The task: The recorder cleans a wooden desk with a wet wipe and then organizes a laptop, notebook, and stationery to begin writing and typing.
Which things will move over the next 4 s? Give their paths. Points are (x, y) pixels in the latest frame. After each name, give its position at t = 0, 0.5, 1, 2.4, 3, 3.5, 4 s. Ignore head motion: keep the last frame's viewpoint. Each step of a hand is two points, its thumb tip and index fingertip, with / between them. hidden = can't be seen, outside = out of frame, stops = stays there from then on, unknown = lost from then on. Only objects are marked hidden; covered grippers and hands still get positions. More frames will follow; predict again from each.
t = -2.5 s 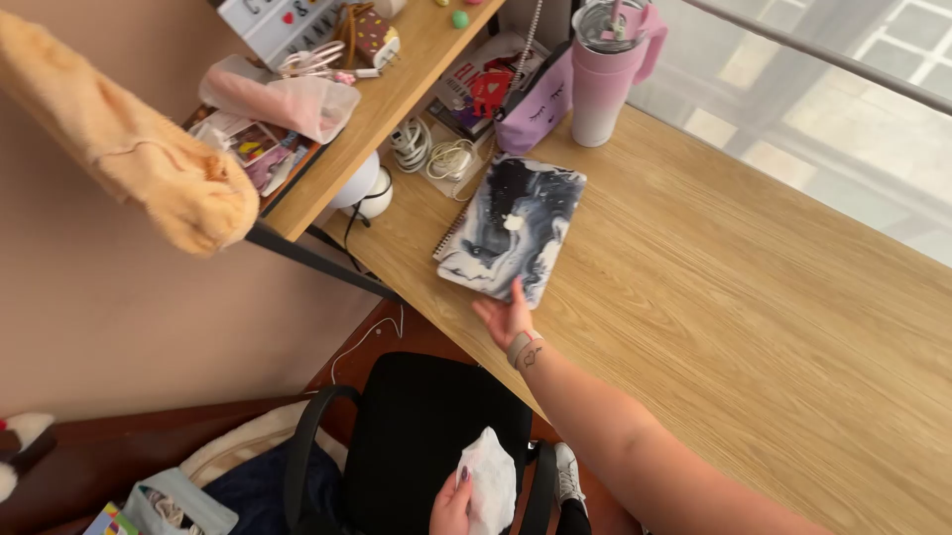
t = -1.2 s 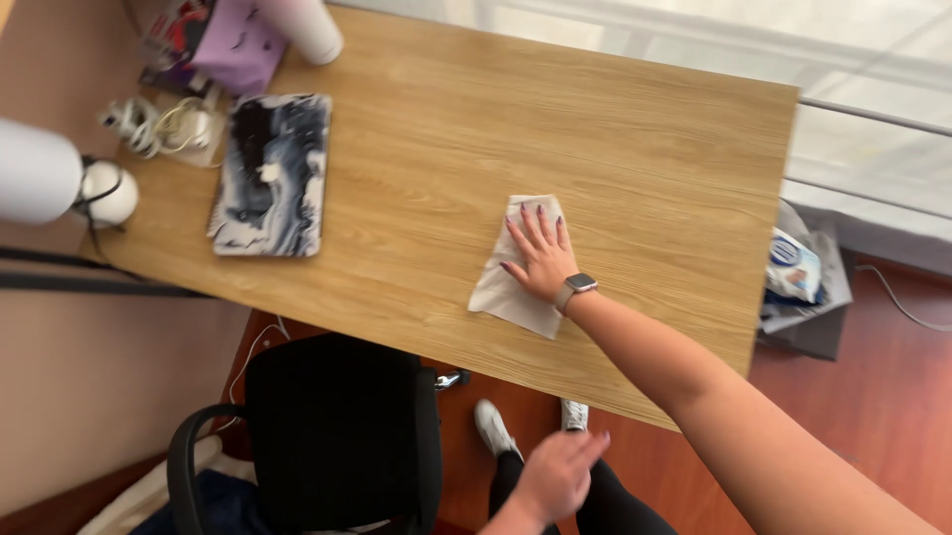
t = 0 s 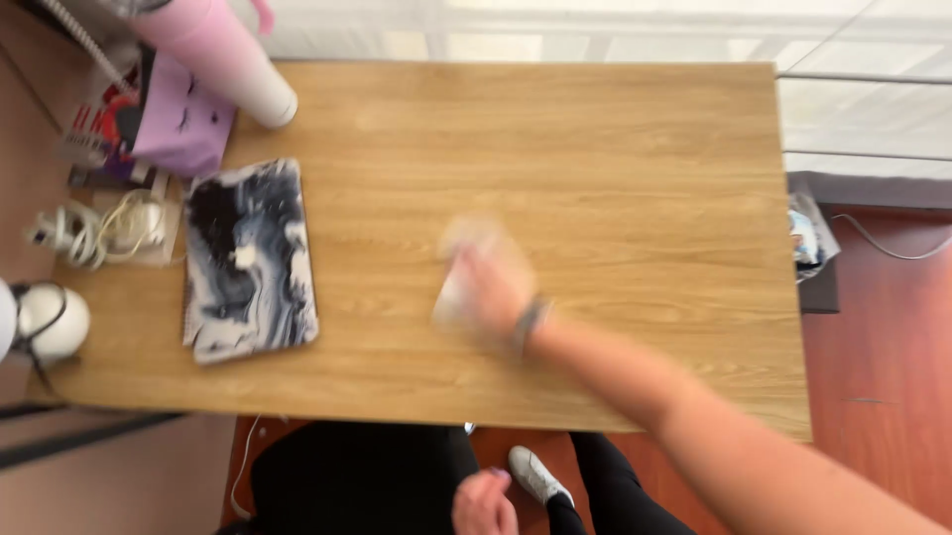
white wet wipe: (469, 275) (687, 146) (406, 160) (666, 312) (659, 361) (627, 363) (702, 302)
left hand: (492, 487)/(499, 473) (437, 387)/(406, 364) (436, 403)/(416, 379) (417, 380)/(401, 352) (415, 387)/(394, 360) (421, 390)/(401, 362) (420, 397)/(400, 369)
right hand: (472, 293)/(464, 261) (669, 124)/(719, 110) (395, 153)/(387, 130) (629, 288)/(659, 258) (627, 351)/(653, 301) (598, 348)/(615, 305) (694, 278)/(746, 249)

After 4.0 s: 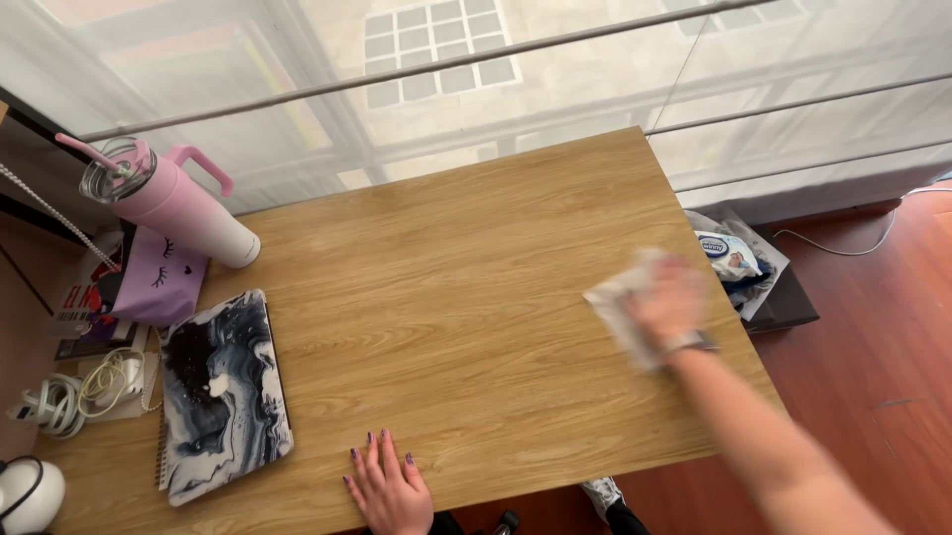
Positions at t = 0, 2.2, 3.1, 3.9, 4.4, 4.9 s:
white wet wipe: (640, 309) (671, 212) (630, 271) (748, 379) (495, 393) (611, 186)
left hand: (409, 459)/(384, 433) (417, 452)/(394, 431) (413, 443)/(376, 419) (409, 446)/(377, 419) (414, 443)/(384, 419) (426, 451)/(397, 429)
right hand: (626, 289)/(660, 257) (650, 194)/(666, 170) (607, 262)/(604, 237) (701, 378)/(702, 337) (481, 415)/(451, 376) (573, 174)/(589, 146)

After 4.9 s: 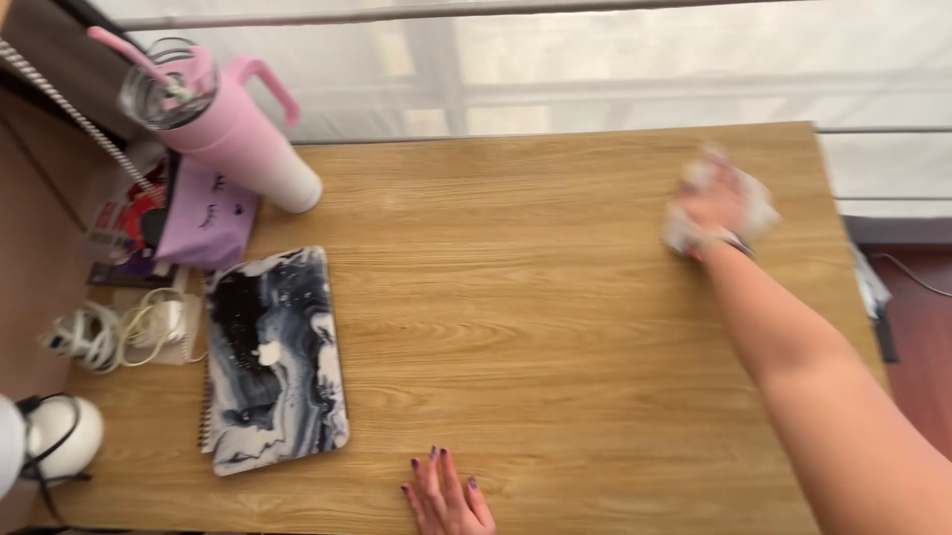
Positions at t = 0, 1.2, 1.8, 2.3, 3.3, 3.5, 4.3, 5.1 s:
white wet wipe: (720, 205) (447, 339) (632, 414) (631, 396) stops
laptop with blue marbled cover: (274, 357) (274, 357) (274, 357) (274, 357) (366, 331) (533, 248) (736, 146) (700, 166)
left hand: (467, 483)/(440, 456) outside outside (321, 476)/(314, 474) (342, 440)/(304, 434) (453, 323)/(426, 295) (599, 188)/(580, 177) (276, 368)/(229, 375)
right hand: (680, 183)/(708, 153) (419, 348)/(407, 321) (585, 426)/(572, 370) (387, 361)/(379, 331) (453, 234)/(466, 255) (638, 219)/(637, 239) (807, 179)/(798, 203) (665, 261)/(660, 261)

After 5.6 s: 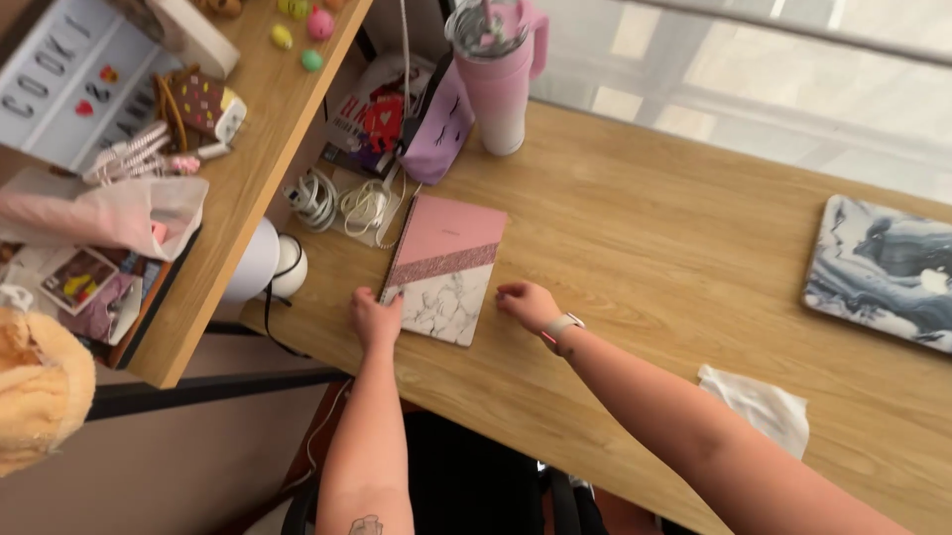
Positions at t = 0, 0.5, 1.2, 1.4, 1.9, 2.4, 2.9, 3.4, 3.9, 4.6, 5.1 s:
white wet wipe: (762, 407) (762, 407) (761, 424) (755, 419) (747, 325) (547, 294) (725, 266) (721, 263) (715, 260) (724, 259) (677, 171)
pink and marble spiral notebook: (445, 269) (500, 271) (949, 289) outside (944, 268) stops
pink tumbler with handle and straw: (498, 80) (498, 80) (498, 80) (498, 80) (498, 80) (498, 80) (498, 80) (488, 98) (695, 120) (829, 142) (795, 163)
left hand: (399, 295)/(366, 289) (464, 312)/(465, 304) (780, 384)/(779, 360) (746, 439)/(752, 415) (461, 370)/(443, 352) (452, 357)/(436, 338) (521, 139)/(443, 115) (516, 125)/(447, 108) (722, 164)/(669, 119) (811, 198)/(762, 136) (433, 334)/(414, 312)
right hand: (501, 299)/(500, 291) (550, 291)/(559, 280) outside outside (716, 357)/(714, 312) (545, 324)/(532, 295) (687, 283)/(702, 247) (686, 285)/(701, 248) (680, 281)/(696, 244) (680, 282)/(683, 256) (634, 178)/(662, 148)

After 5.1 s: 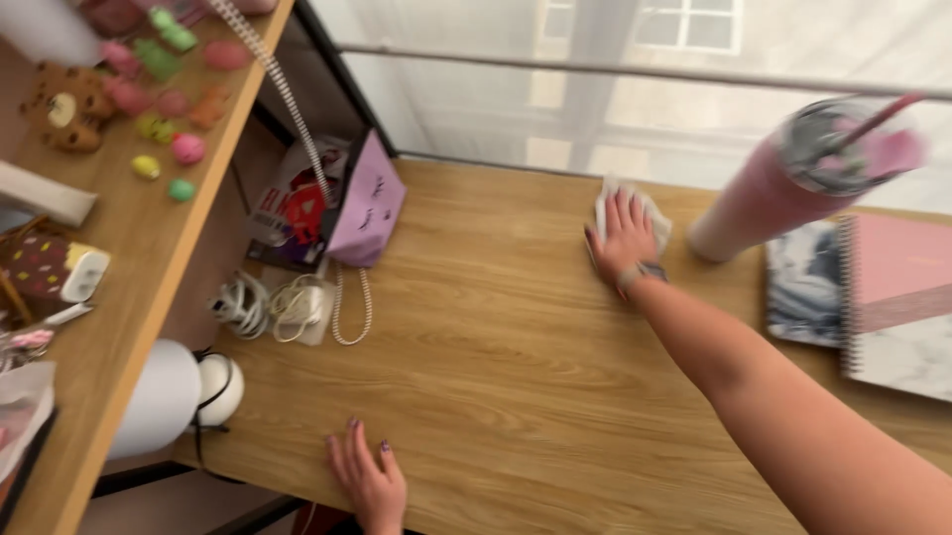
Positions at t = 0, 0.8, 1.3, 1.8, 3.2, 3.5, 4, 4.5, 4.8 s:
white wet wipe: (631, 218) (502, 210) (577, 202) (603, 310) (817, 430) (722, 499) (743, 354) (479, 323) (482, 323)
purple pencil case with eyelash print: (367, 204) (367, 204) (367, 204) (367, 204) (367, 204) (367, 204) (367, 204) (367, 204) (373, 177)
left hand: (383, 439)/(357, 418) (372, 443)/(348, 425) (374, 439)/(346, 425) (368, 431)/(343, 416) (389, 426)/(353, 406) (383, 428)/(348, 411) (389, 439)/(351, 419) (374, 361)/(312, 343) (372, 213)/(320, 206)
right hand: (587, 227)/(612, 192) (472, 218)/(482, 184) (539, 215)/(551, 178) (581, 343)/(581, 294) (768, 434)/(777, 408) (702, 527)/(701, 472) (706, 359)/(726, 318) (456, 353)/(450, 310) (462, 355)/(457, 313)

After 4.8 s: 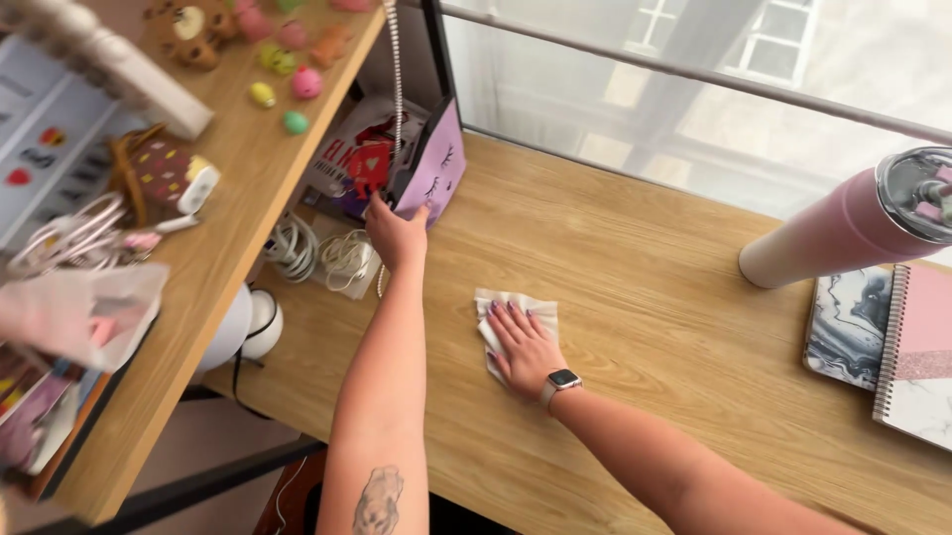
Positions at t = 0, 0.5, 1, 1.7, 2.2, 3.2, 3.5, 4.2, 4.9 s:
white wet wipe: (515, 324) (525, 242) (419, 362) (428, 324) (515, 387) (741, 436) outside (554, 429) outside
purple pencil case with eyelash print: (431, 166) (452, 315) outside outside outside outside outside outside outside
left hand: (423, 201)/(373, 186) (400, 379)/(380, 363) outside outside outside outside unknown
right hand: (492, 352)/(491, 311) (501, 261)/(498, 229) (413, 399)/(405, 360) (406, 353)/(406, 309) (508, 418)/(481, 380) (711, 448)/(717, 420) outside/(816, 516) (550, 448)/(548, 404) outside

